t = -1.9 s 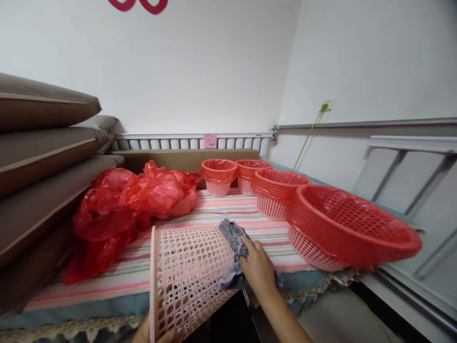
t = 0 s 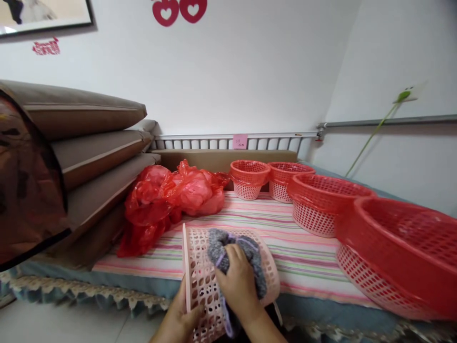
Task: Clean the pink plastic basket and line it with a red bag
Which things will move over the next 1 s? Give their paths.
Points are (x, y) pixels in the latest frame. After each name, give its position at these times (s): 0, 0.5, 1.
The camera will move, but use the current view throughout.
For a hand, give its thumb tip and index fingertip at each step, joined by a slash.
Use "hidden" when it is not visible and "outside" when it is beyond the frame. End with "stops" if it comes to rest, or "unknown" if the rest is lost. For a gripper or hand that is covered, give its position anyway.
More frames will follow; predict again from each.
gray-purple cleaning cloth: (234, 259) (235, 262) (259, 259)
left hand: (207, 298)/(191, 264) (201, 305)/(189, 272) (208, 282)/(193, 254)
right hand: (221, 265)/(220, 252) (235, 264)/(222, 244) (261, 264)/(259, 247)

